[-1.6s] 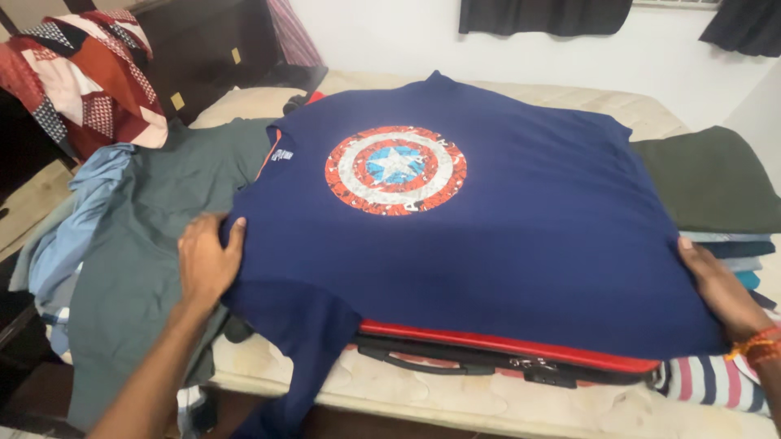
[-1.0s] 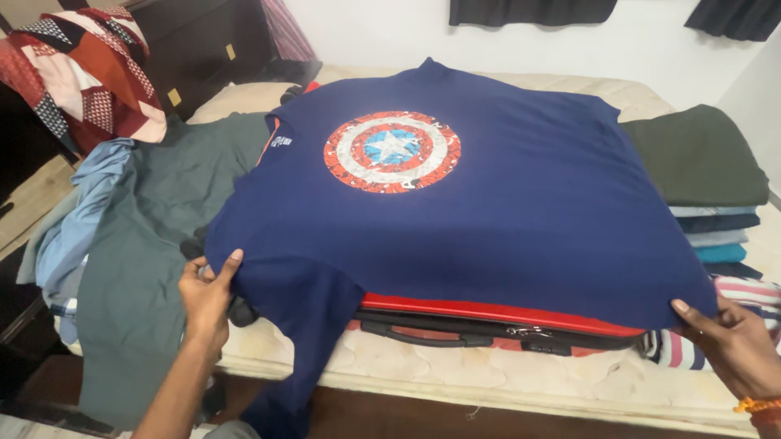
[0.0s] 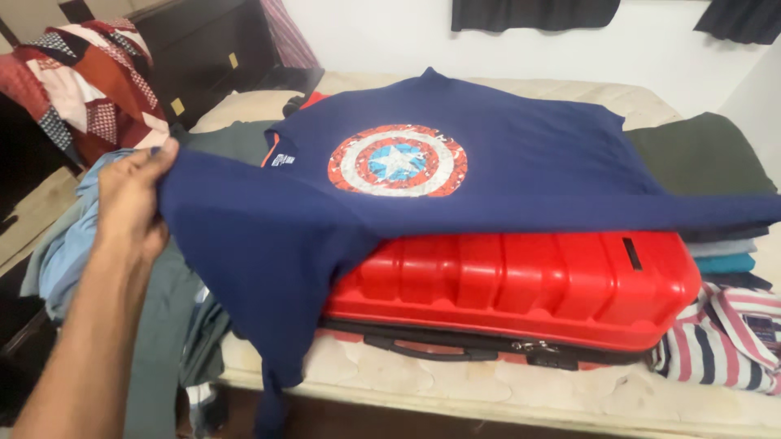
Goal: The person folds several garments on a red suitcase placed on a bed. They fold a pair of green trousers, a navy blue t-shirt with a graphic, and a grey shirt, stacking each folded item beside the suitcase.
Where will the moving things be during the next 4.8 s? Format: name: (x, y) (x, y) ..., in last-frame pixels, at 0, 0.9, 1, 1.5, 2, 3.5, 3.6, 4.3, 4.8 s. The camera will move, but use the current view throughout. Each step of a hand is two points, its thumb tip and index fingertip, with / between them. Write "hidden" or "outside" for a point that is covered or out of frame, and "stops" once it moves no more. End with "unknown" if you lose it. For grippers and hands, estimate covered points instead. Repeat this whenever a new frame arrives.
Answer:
navy blue graphic t-shirt: (458, 171) (453, 167) (450, 164) (437, 162) (435, 164) (453, 156) (460, 163) (463, 171) (476, 196)
left hand: (173, 146)/(180, 155) (258, 134)/(260, 151) (252, 140)/(256, 156) (211, 227)/(210, 248) (285, 280)/(275, 288) (295, 137)/(286, 125) (284, 163)/(266, 152) (254, 188)/(248, 201) (226, 203)/(214, 216)
right hand: (766, 197)/(760, 192) (685, 167)/(679, 166) (654, 168)/(658, 170) (472, 194)/(473, 183) (368, 250)/(342, 224) (490, 126)/(487, 130) (519, 151)/(514, 146) (681, 210)/(667, 232) (686, 222)/(679, 232)

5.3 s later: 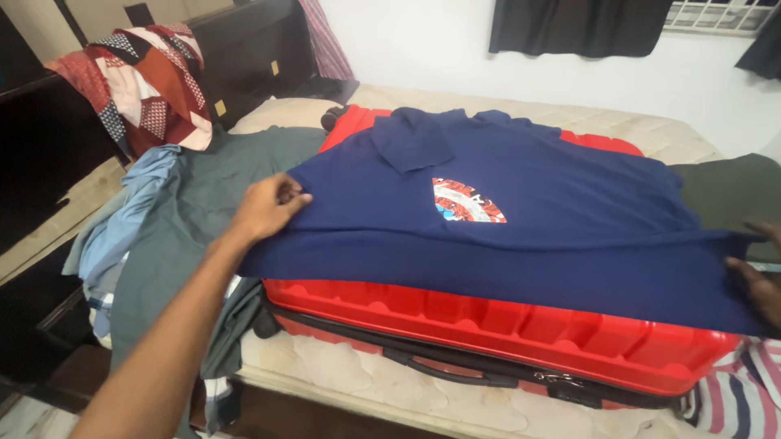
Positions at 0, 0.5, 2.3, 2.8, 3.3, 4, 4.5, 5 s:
left hand: (305, 197)/(295, 189) (321, 190)/(309, 184) (328, 171)/(306, 174) (282, 202)/(263, 216) (335, 205)/(323, 201) (380, 228)/(370, 191) (404, 211)/(374, 176) (430, 217)/(400, 190)
right hand: (716, 259)/(729, 244) (719, 252)/(719, 243) (706, 237)/(699, 249) (723, 258)/(717, 265) (701, 241)/(717, 228) (637, 271)/(656, 240) (591, 239)/(614, 220) (446, 150)/(463, 142)

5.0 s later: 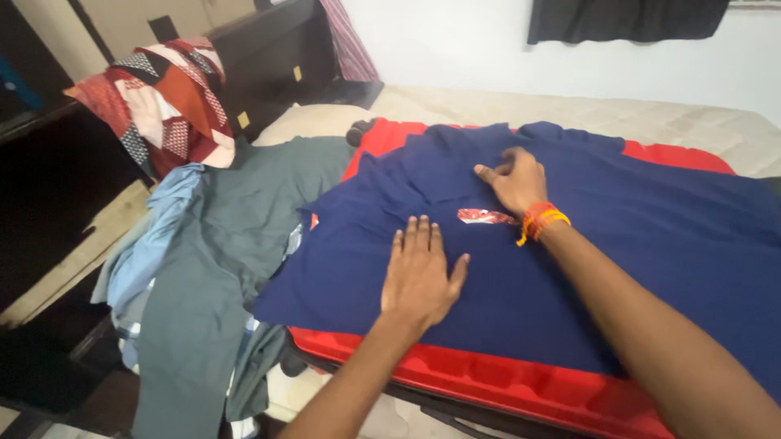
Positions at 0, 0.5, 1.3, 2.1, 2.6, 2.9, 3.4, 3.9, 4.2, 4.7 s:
left hand: (465, 256)/(429, 221) (463, 255)/(430, 222) (464, 256)/(431, 214) (460, 256)/(432, 221) (395, 213)/(391, 229) (357, 215)/(352, 216) (327, 264)/(315, 267) (488, 245)/(501, 230) (494, 282)/(526, 258) (494, 257)/(500, 253)
right hand: (480, 172)/(500, 161) (635, 23)/(624, 11) outside outside outside outside outside outside outside outside

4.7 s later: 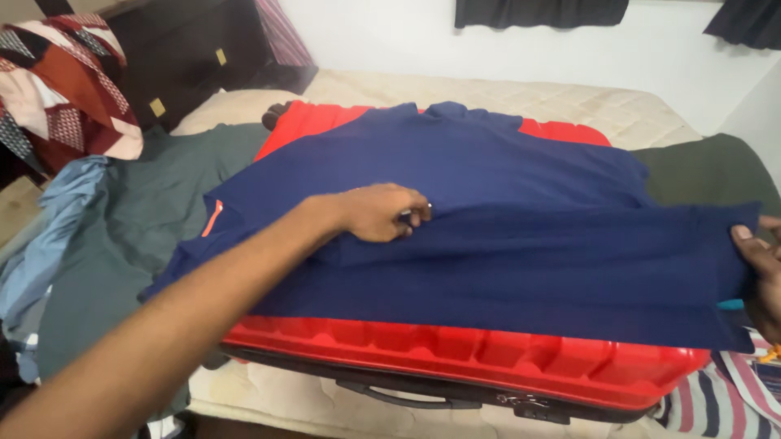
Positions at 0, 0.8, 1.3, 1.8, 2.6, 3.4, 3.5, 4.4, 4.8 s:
navy blue graphic t-shirt: (458, 222) (457, 231) (460, 220) (435, 223) (451, 226) (442, 234) (442, 235) (440, 226) (442, 240)
left hand: (407, 231)/(414, 228) (394, 166)/(364, 156) (424, 231)/(423, 205) (329, 248)/(329, 205) (319, 163)/(306, 145) (315, 135)/(303, 119) (311, 134)/(294, 125) (293, 104)/(281, 99) (262, 142)/(243, 122)
right hand: (735, 234)/(739, 231) (715, 255)/(724, 271) (667, 253)/(680, 236) (591, 290)/(605, 236) (590, 174)/(593, 155) (618, 160)/(620, 156) (622, 156)/(626, 152) (649, 148)/(654, 139) (696, 188)/(704, 177)

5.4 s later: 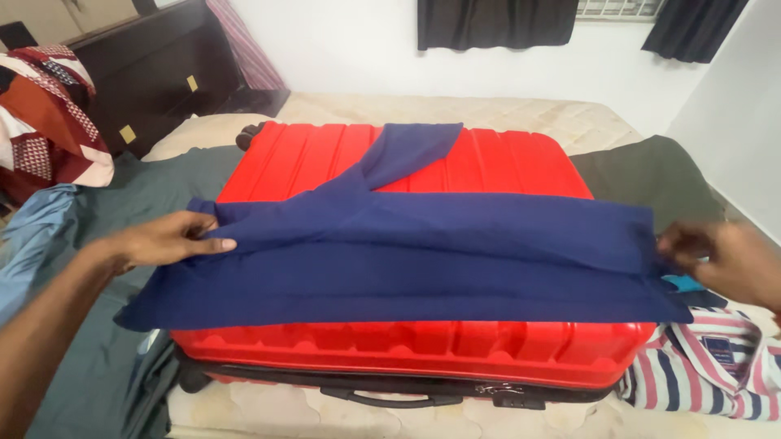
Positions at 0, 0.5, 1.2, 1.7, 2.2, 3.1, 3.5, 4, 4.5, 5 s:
navy blue graphic t-shirt: (421, 256) (414, 253) (417, 254) (423, 257) (421, 256) (418, 257) (429, 261) (435, 265) stops
left hand: (234, 247)/(201, 253) (243, 193)/(226, 204) (380, 235)/(374, 227) (383, 239)/(379, 230) (385, 241)/(380, 230) (388, 241)/(383, 231) stops
right hand: (668, 255)/(661, 243) (547, 211)/(555, 203) (359, 163)/(375, 158) (429, 164)/(428, 160) (447, 190)/(414, 179) (515, 141)/(515, 136) (498, 158)/(498, 152) (582, 148)/(598, 151) (500, 154)/(491, 147) (519, 116)/(514, 114)

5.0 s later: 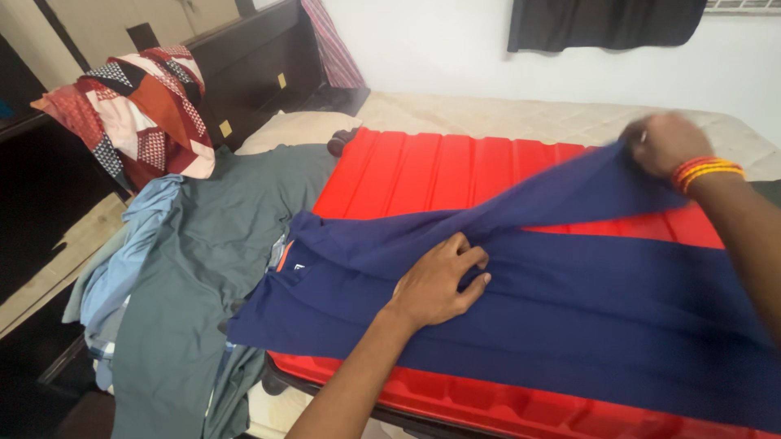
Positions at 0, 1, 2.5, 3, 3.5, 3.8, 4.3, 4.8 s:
navy blue graphic t-shirt: (519, 302) (525, 299) (525, 289) (522, 284) (520, 287) (523, 287) (519, 300) (510, 289)
left hand: (486, 280)/(480, 267) (483, 276)/(471, 256) (401, 221)/(399, 208) (402, 216)/(397, 209) (359, 266)/(371, 239) (323, 242)/(323, 231) (304, 296)/(307, 289) (494, 239)/(494, 221)
right hand: (639, 139)/(632, 135) (685, 168)/(672, 152) (738, 265)/(711, 236) outside outside outside outside outside

